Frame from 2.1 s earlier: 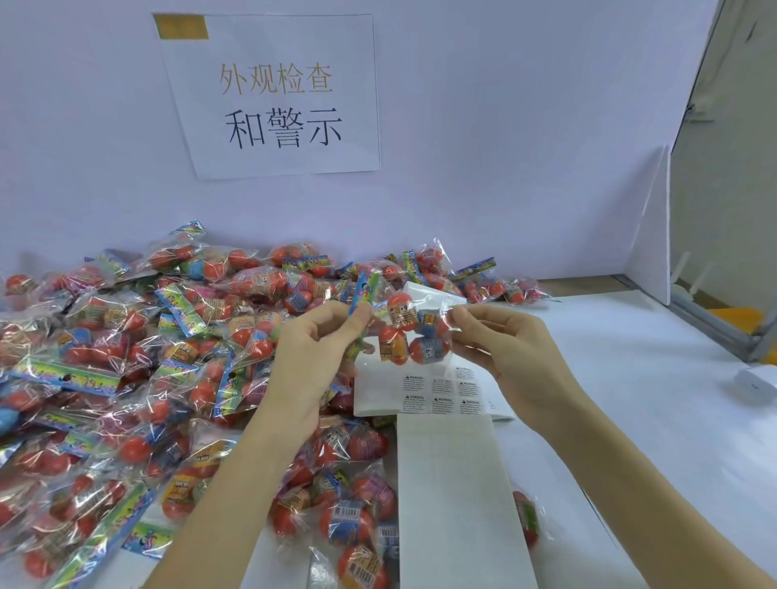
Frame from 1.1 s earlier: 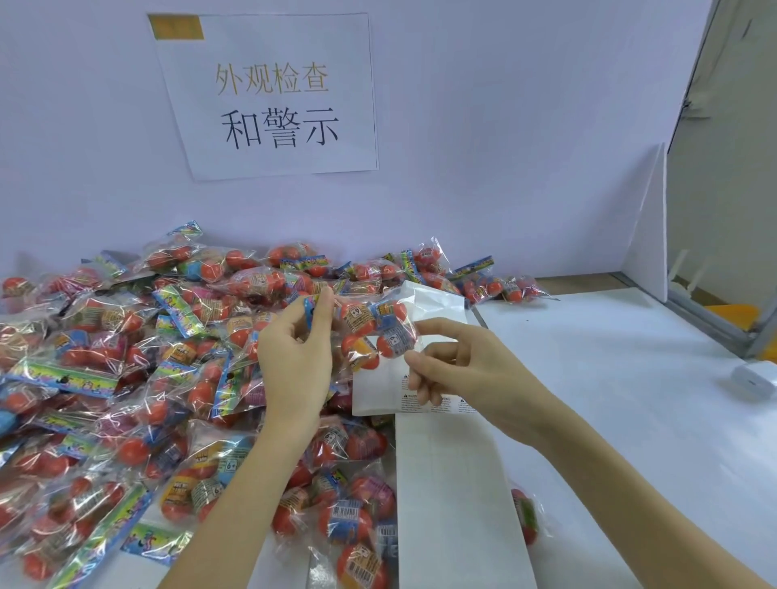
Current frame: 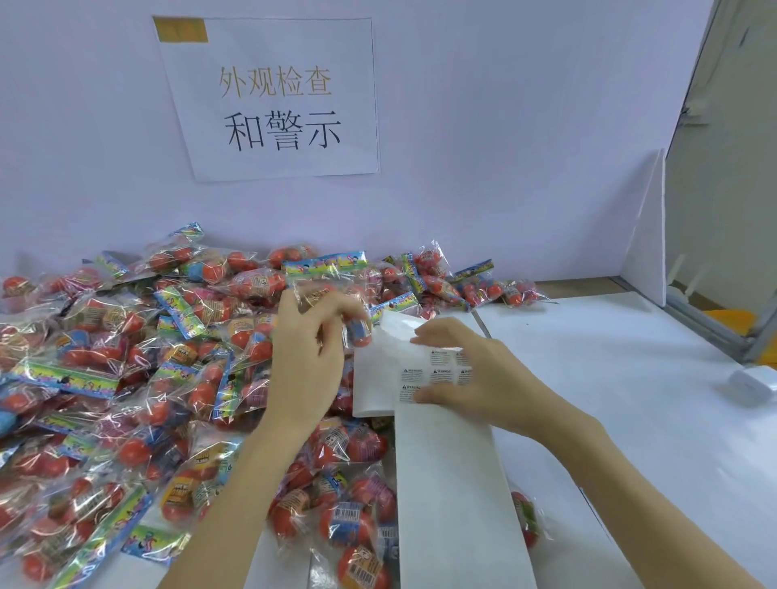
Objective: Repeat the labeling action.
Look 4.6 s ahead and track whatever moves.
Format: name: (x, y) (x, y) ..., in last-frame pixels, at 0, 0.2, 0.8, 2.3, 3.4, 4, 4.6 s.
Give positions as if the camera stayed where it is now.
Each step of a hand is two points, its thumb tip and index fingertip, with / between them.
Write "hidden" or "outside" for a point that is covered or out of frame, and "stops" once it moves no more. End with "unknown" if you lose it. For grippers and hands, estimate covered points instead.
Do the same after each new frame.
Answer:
clear bag of red toy eggs: (330, 295) (342, 290) (373, 301) (339, 275) (392, 301) (697, 180) hidden
small white warning sticker: hidden hidden (443, 338) (421, 325) (409, 334) hidden hidden
left hand: (331, 310)/(363, 309) (398, 332)/(392, 315) (400, 340)/(395, 350) (362, 309)/(347, 249) (404, 331)/(390, 264) (348, 304)/(363, 304) (290, 353)/(298, 316)
right hand: (415, 395)/(416, 336) (410, 377)/(420, 331) (428, 348)/(424, 333) (434, 321)/(423, 302) (418, 328)/(429, 305) (533, 255)/(481, 249) (443, 317)/(412, 339)

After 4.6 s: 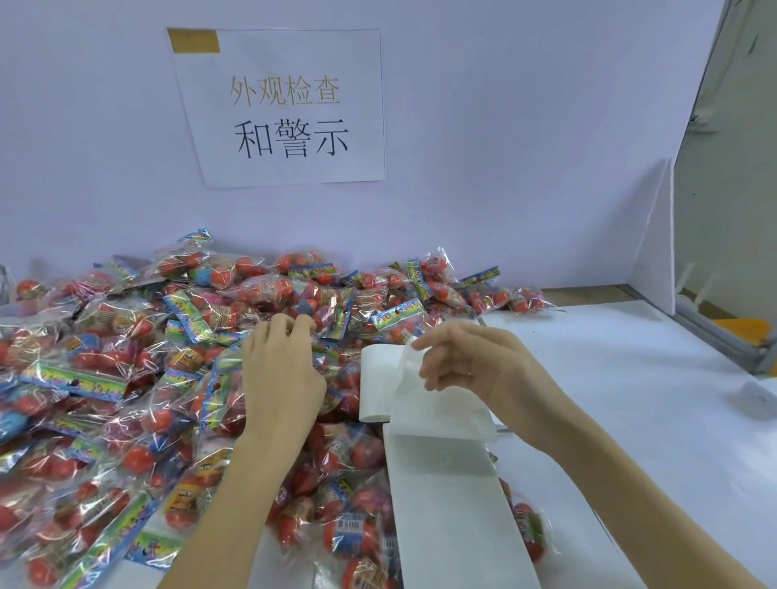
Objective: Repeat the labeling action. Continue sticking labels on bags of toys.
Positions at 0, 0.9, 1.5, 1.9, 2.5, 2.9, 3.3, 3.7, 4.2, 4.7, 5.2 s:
clear bag of red toy eggs: (257, 350) (422, 335) (419, 356) (417, 347) (410, 301) (412, 303) (425, 373) (424, 367) (427, 358) (415, 351) (416, 327)
left hand: (296, 359)/(304, 322) (397, 322)/(404, 307) (392, 320)/(401, 318) (370, 311)/(385, 322) (388, 326)/(375, 309) (367, 326)/(372, 315) (405, 326)/(408, 329) (395, 322)/(401, 323) (387, 314)/(393, 341) (372, 308)/(382, 307) (373, 314)/(386, 319)
right hand: (449, 325)/(418, 346) (454, 317)/(446, 319) (452, 325)/(446, 334) (464, 307)/(441, 312) (459, 312)/(436, 307) (463, 323)/(444, 311) (452, 330)/(446, 305) (454, 319)/(447, 331) (444, 326)/(426, 323) (453, 313)/(420, 333) (459, 320)/(433, 329)

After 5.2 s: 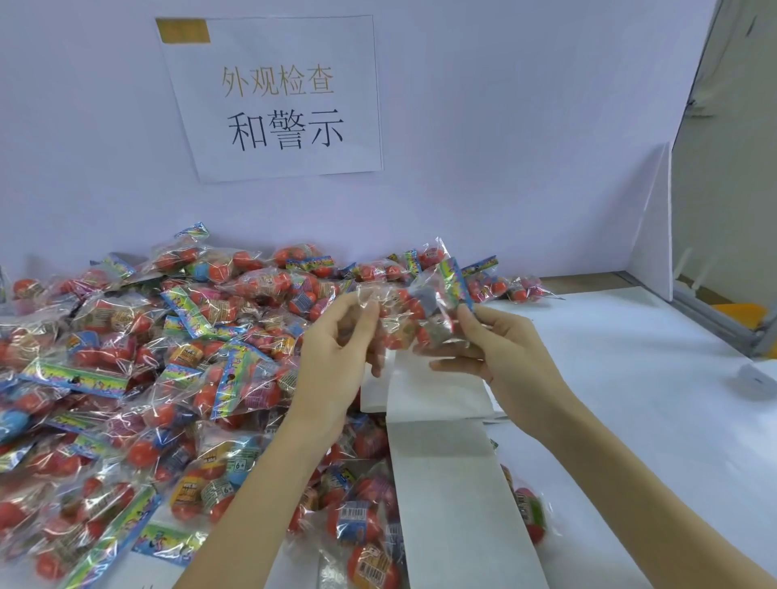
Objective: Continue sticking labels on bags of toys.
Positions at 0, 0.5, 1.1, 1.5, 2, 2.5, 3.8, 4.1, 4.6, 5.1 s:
clear bag of red toy eggs: (415, 316) (415, 347) (396, 334) (418, 313) (403, 305) (392, 305) (408, 296) (403, 306) (379, 318) (379, 318)
left hand: (372, 305)/(385, 310) (404, 313)/(412, 317) (373, 298)/(383, 306) (382, 319)/(383, 302) (413, 307)/(409, 298) (365, 297)/(386, 295) (420, 345)/(428, 325) (411, 355)/(413, 341) (398, 348)/(399, 337) (397, 348)/(400, 336)
right hand: (458, 308)/(432, 318) (450, 304)/(433, 336) (422, 340)/(405, 352) (446, 318)/(424, 326) (410, 349)/(410, 326) (452, 316)/(437, 329) (414, 373)/(438, 289) (417, 370)/(430, 305) (441, 353)/(429, 338) (446, 345)/(419, 327)

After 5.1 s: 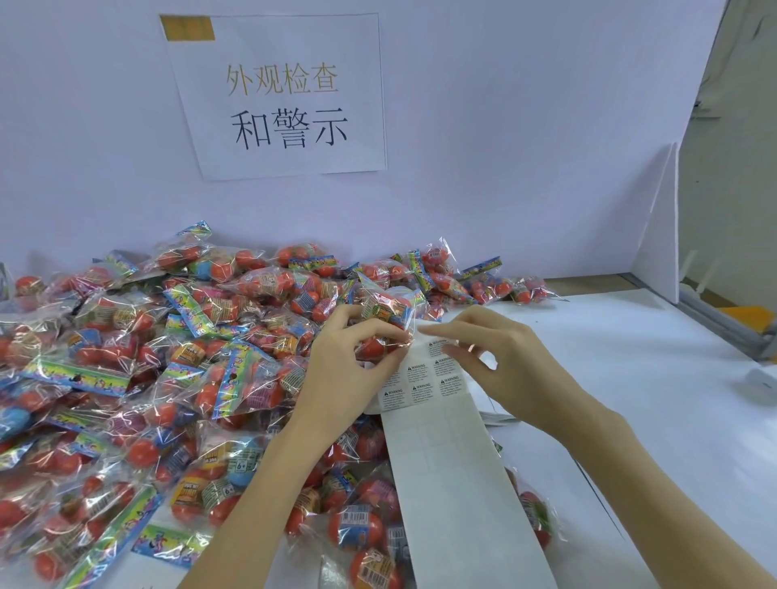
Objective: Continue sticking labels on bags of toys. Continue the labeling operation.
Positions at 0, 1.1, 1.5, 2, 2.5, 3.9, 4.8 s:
clear bag of red toy eggs: (382, 318) (376, 298) (402, 302) (404, 305) (408, 299) hidden hidden
clear bag of red and pink toy eggs: hidden hidden hidden hidden hidden (343, 383) (340, 305)
small white warning sticker: (438, 349) (443, 320) (429, 338) (431, 340) (422, 332) hidden hidden
left hand: (401, 349)/(404, 337) (386, 313)/(389, 295) (415, 339)/(427, 313) (424, 345)/(424, 330) (417, 330)/(393, 334) (361, 350)/(355, 362) (347, 283)/(333, 275)
right hand: (450, 346)/(423, 328) (453, 317)/(434, 291) (440, 335)/(446, 278) (436, 337)/(445, 282) (432, 326)/(441, 300) (428, 348)/(410, 367) (420, 373)/(414, 310)

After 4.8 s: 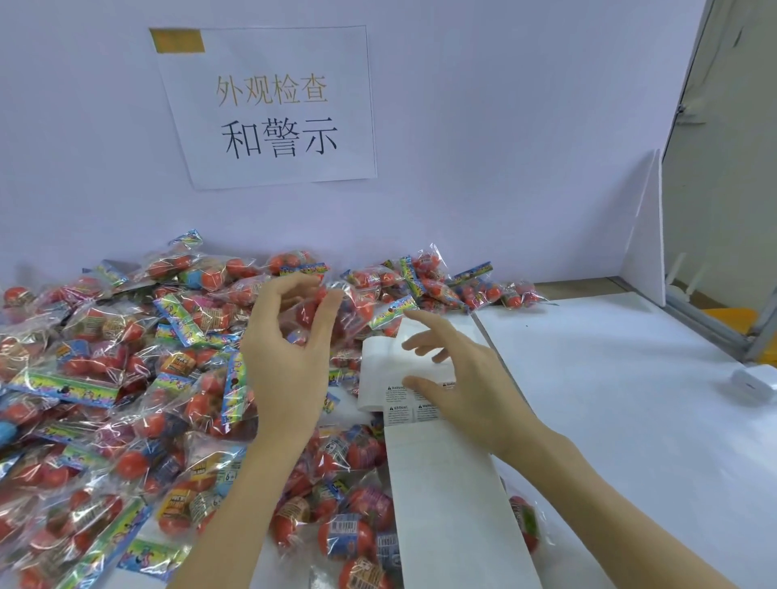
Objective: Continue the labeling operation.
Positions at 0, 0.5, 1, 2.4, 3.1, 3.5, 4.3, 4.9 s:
clear bag of red and pink toy eggs: (328, 313) (402, 341) (409, 358) (417, 345) (388, 333) (398, 371) (382, 321) (388, 321)
left hand: (335, 291)/(321, 284) (387, 315)/(379, 325) (377, 314)/(375, 342) (382, 318)/(388, 314) (361, 317)/(355, 328) (381, 318)/(390, 330) (382, 316)/(365, 300) (374, 318)/(376, 313)
right hand: (409, 379)/(403, 317) (428, 326)/(426, 327) (442, 318)/(449, 336) (439, 316)/(425, 327) (426, 323)/(416, 317) (425, 327)/(401, 347) (416, 353)/(397, 327) (427, 331)/(421, 326)

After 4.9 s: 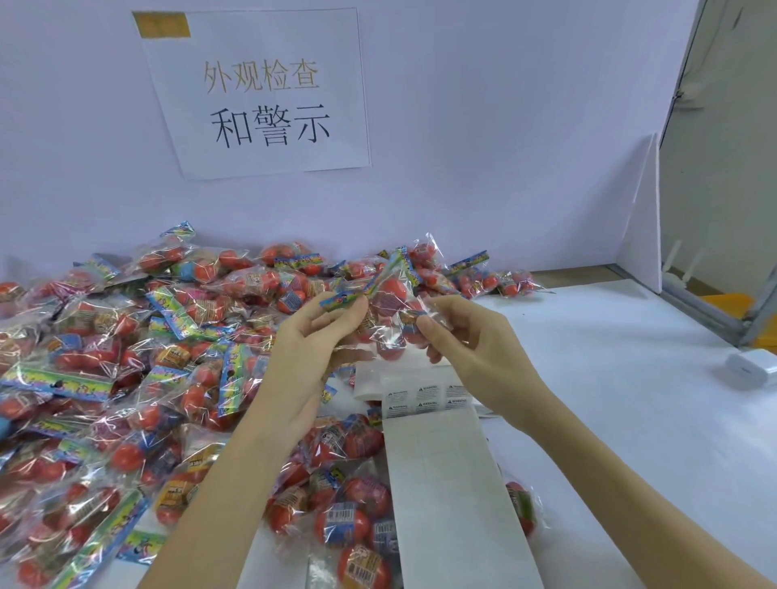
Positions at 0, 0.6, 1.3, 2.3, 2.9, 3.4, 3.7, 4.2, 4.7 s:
clear bag of red and pink toy eggs: (382, 310) (374, 343) (378, 319) (370, 310) (329, 283) (351, 302) (346, 299) (354, 300) (354, 300)
long white strip of warning labels: (438, 449) (438, 449) (438, 449) (438, 449) (437, 446) (423, 440) (420, 442) (415, 440) (412, 439)
left hand: (369, 307)/(370, 302) (355, 294)/(373, 312) (344, 290)/(343, 332) (396, 293)/(387, 300) (364, 315)/(383, 311) (386, 335)/(375, 361) (374, 316)/(368, 368) (388, 333)/(392, 348) (384, 330)/(388, 351)
right hand: (423, 320)/(416, 314) (421, 317)/(428, 364) (411, 328)/(413, 368) (423, 337)/(408, 308) (411, 366)/(423, 343) (422, 342)/(411, 314) (427, 338)/(416, 327) (419, 344)/(411, 322) (425, 336)/(411, 321)

